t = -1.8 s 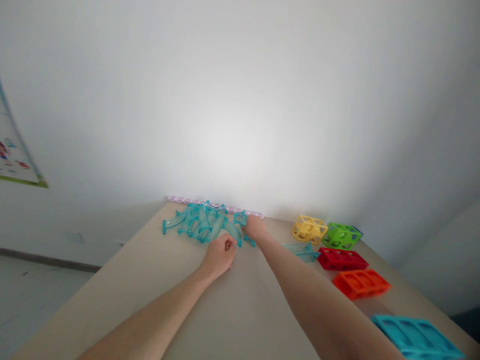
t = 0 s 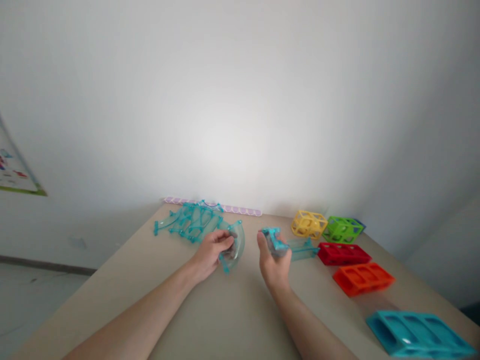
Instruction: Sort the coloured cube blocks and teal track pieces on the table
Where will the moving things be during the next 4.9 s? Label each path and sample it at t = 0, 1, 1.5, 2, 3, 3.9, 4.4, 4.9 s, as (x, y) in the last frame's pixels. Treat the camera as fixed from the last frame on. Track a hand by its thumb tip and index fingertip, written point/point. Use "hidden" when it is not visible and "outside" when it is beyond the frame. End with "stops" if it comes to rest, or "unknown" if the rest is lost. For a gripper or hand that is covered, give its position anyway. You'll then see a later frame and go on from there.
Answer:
straight teal tube: (301, 250) (301, 250) (301, 250) (301, 250) (290, 245) (275, 227) stops
curved teal track half: (275, 241) (242, 268) (231, 245) (232, 249) (227, 252) (232, 254) (257, 244) (279, 255)
curved teal track half: (235, 247) (229, 247) (222, 252) (225, 246) (221, 249) (226, 252) (254, 241) (277, 251)
left hand: (238, 239)/(236, 242) (235, 245)/(228, 246) (230, 232)/(225, 230) (231, 234)/(225, 229) (228, 230)/(226, 220) (233, 235)/(230, 227) (237, 244)/(240, 238) (232, 241)/(236, 238)
right hand: (259, 233)/(260, 238) (238, 248)/(233, 238) (235, 250)/(231, 238) (234, 242)/(223, 266) (264, 247)/(278, 230) (245, 236)/(245, 224) (263, 252)/(249, 236) (277, 239)/(273, 225)

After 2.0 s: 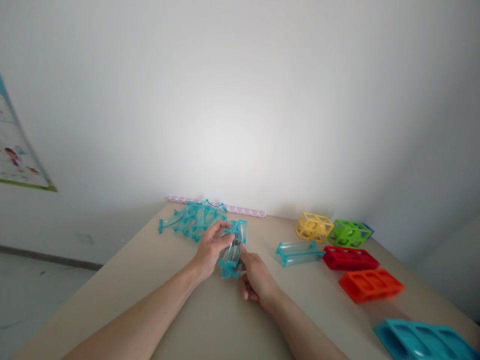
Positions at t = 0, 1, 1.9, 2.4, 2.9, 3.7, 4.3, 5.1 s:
straight teal tube: (300, 253) (296, 248) (283, 229) stops
curved teal track half: (237, 250) (233, 253) (238, 256) (263, 246) (284, 257) (288, 254) stops
curved teal track half: (230, 247) (227, 250) (232, 253) (260, 243) (282, 254) (288, 249) stops
curved teal track half: hidden hidden hidden (235, 227) (235, 227) (237, 228) (242, 249) (242, 251)
straight teal track half: hidden hidden hidden hidden hidden hidden (221, 239) (216, 263)
left hand: (236, 235)/(230, 229) (233, 231)/(231, 220) (239, 236)/(235, 228) (242, 245)/(245, 239) (237, 242)/(240, 239) (217, 238)/(222, 230) (218, 248)/(216, 248) (196, 218)/(186, 217)
right hand: (239, 243)/(227, 266) (269, 249)/(282, 232) (250, 238)/(250, 225) (268, 254)/(254, 237) (282, 241)/(277, 227) (236, 254)/(235, 234) (242, 257)/(239, 255) (243, 258)/(243, 246)

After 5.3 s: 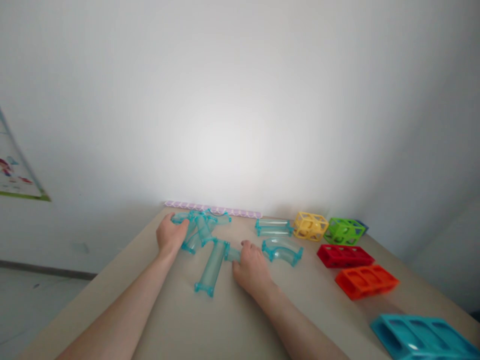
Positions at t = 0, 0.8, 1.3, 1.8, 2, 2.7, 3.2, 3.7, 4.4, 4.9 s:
curved teal track half: (236, 254) (237, 257) (242, 247) (239, 244) (240, 241) (237, 238) (239, 237) (238, 237) (241, 232) (240, 231)
curved teal track half: (180, 219) (211, 206) (214, 233) (229, 234) (230, 232) (231, 236) (233, 236) (233, 236) (236, 232) (233, 231)
straight teal track half: (212, 267) (211, 246) (206, 245) (198, 244) stops
left hand: (186, 220)/(178, 214) (207, 220)/(207, 218) (219, 229)/(218, 231) (233, 239)/(228, 247) (232, 238)/(230, 246) (231, 236)/(227, 243) (233, 239)/(229, 247) (234, 239)/(227, 247) (241, 261)/(235, 245) (240, 254)/(233, 244)
right hand: (239, 260)/(241, 247) (232, 243)/(233, 243) (244, 236)/(239, 235) (242, 235)/(237, 247) (244, 234)/(237, 244) (241, 237)/(236, 248) (242, 236)/(235, 248) (242, 237)/(238, 250) (246, 238)/(238, 245) (263, 243)/(271, 230)

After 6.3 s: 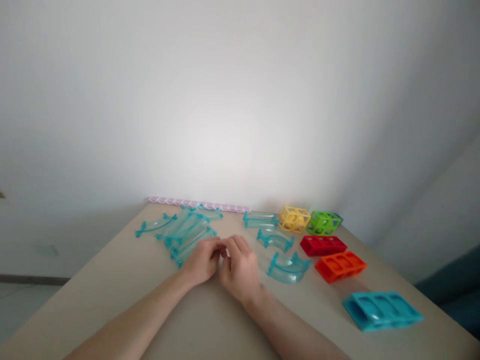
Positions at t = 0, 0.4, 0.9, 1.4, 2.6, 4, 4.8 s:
straight teal track half: (193, 246) (193, 246) (193, 246) (193, 246) (211, 247) (213, 245) (226, 244)
straight teal track half: (187, 231) (188, 226) (201, 222) (204, 221) (193, 236) (188, 218) (191, 223)
left hand: (213, 252)/(223, 257) (192, 234)/(192, 228) (196, 226)/(195, 217) (197, 224)/(200, 219) (190, 232)/(189, 237) (185, 216)/(188, 223) (198, 222)/(198, 225)
right hand: (233, 261)/(221, 252) (226, 264)/(214, 248) (220, 264)/(213, 245) (218, 257)/(216, 239) (214, 258)/(211, 239) (214, 269)/(210, 259) (234, 235)/(227, 240)

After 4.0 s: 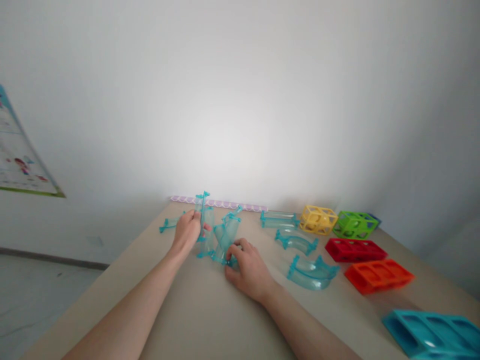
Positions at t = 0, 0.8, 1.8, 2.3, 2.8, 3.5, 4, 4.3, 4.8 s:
curved teal track half: (311, 279) (311, 279) (311, 279) (311, 279) (311, 279) (311, 279) (298, 269) (305, 269) (305, 269)
curved teal track half: (313, 270) (313, 270) (313, 270) (313, 270) (313, 270) (313, 270) (298, 262) (306, 261) (306, 261)
straight teal track half: (227, 243) (240, 243) (247, 234) (233, 244) (243, 271) (322, 307) stops
straight teal track half: (203, 216) (206, 220) (226, 233) (225, 245) (236, 268) (316, 290) stops
wavy teal track half: hidden hidden (183, 239) (183, 239) (183, 239) (183, 239) (183, 239) (183, 239) (199, 233)
left hand: (202, 214)/(204, 221) (213, 220)/(213, 223) (234, 233)/(233, 235) (219, 212)/(231, 218) (230, 228)/(241, 227) (227, 229)/(238, 232) (222, 225)/(228, 228) (216, 233)/(221, 229) (211, 243)/(209, 225)
right hand: (230, 267)/(226, 257) (250, 235)/(243, 239) (248, 237)/(243, 251) (239, 241)/(237, 262) (250, 285)/(242, 262) (307, 268)/(300, 242) (291, 245)/(289, 235) (230, 265)/(230, 243) (240, 250)/(238, 242)

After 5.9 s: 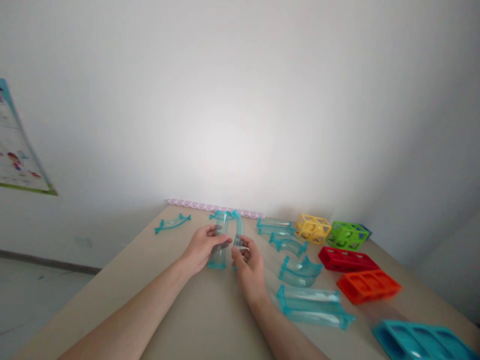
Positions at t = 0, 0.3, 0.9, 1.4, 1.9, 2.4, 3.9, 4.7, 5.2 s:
wavy teal track half: (238, 238) (237, 241) (233, 245) (235, 245) (223, 258) (228, 261) (243, 250) (260, 254) (260, 254)
wavy teal track half: (220, 243) (222, 241) (222, 244) (225, 244) (216, 260) (212, 261) (239, 250) (254, 254) (254, 254)
curved teal track half: (223, 216) (223, 216) (223, 216) (223, 216) (223, 216) (223, 216) (223, 216) (218, 231) (220, 257)
left hand: (230, 236)/(225, 233) (228, 227)/(227, 232) (227, 226)/(226, 239) (231, 231)/(226, 241) (231, 240)/(235, 243) (230, 241)/(230, 250) (225, 243)/(231, 235) (214, 230)/(215, 239) (184, 226)/(183, 216)
right hand: (234, 248)/(238, 238) (232, 247)/(235, 238) (232, 246)/(231, 260) (237, 244)/(236, 259) (235, 261)/(219, 247) (235, 261)/(223, 256) (235, 257)/(236, 240) (217, 268)/(215, 263) (218, 256)/(221, 264)

